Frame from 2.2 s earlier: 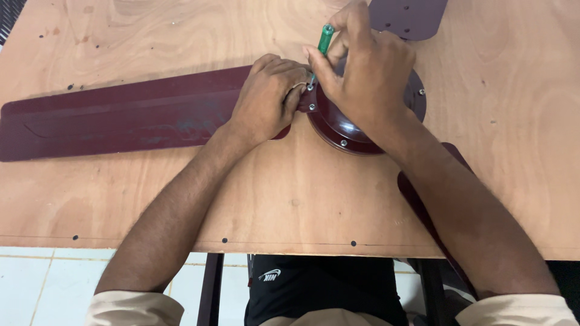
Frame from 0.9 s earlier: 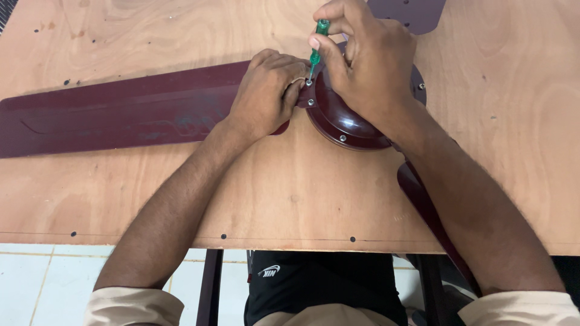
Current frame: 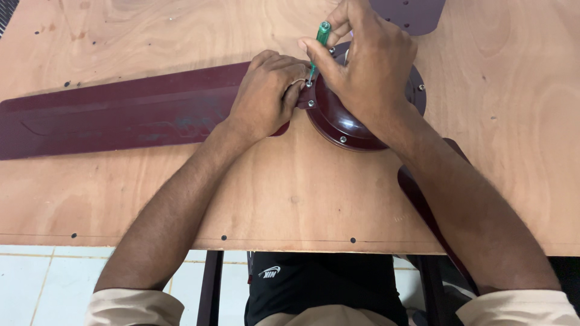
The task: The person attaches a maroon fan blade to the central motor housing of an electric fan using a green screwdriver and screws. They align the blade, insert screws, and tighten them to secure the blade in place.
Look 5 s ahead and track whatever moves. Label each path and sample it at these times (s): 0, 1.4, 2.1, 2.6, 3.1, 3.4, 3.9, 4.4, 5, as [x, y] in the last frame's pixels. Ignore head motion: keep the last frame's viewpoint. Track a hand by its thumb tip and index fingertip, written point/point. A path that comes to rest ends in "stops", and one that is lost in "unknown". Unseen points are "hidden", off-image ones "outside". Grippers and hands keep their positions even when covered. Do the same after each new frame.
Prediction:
left hand: [302, 82]/[312, 76] [300, 82]/[308, 79] [295, 80]/[291, 53] [283, 73]/[279, 56] stops
right hand: [309, 42]/[334, 25] [312, 41]/[335, 28] [317, 38]/[333, 20] [330, 35]/[326, 14] [310, 42]/[321, 19] [309, 48]/[329, 17] [310, 58]/[330, 25] [319, 55]/[325, 25] [326, 52]/[334, 26]

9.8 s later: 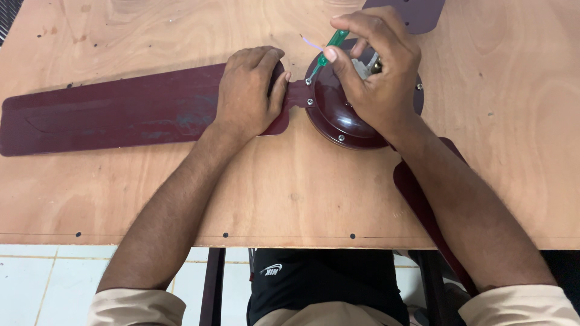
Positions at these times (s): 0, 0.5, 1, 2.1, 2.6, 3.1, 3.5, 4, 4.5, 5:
right hand: [327, 45]/[338, 27] [333, 41]/[346, 22] [329, 48]/[346, 25] [333, 43]/[346, 21] [327, 44]/[348, 27] [339, 41]/[349, 20] [332, 40]/[347, 24] [347, 40]/[357, 18] [343, 37]/[356, 25] [338, 39]/[360, 30]

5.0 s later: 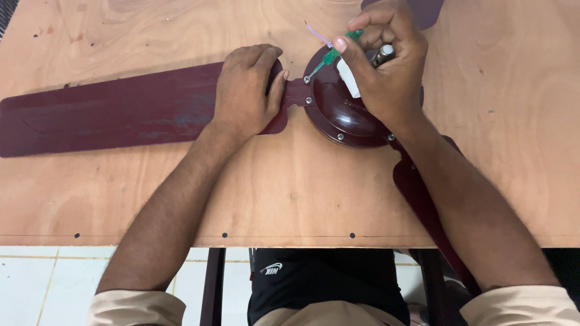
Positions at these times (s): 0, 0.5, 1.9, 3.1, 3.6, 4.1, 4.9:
right hand: [335, 37]/[357, 27] [335, 38]/[355, 26] [345, 34]/[357, 19] [352, 32]/[357, 16] [344, 30]/[361, 18] [343, 37]/[353, 21] [343, 35]/[355, 23]

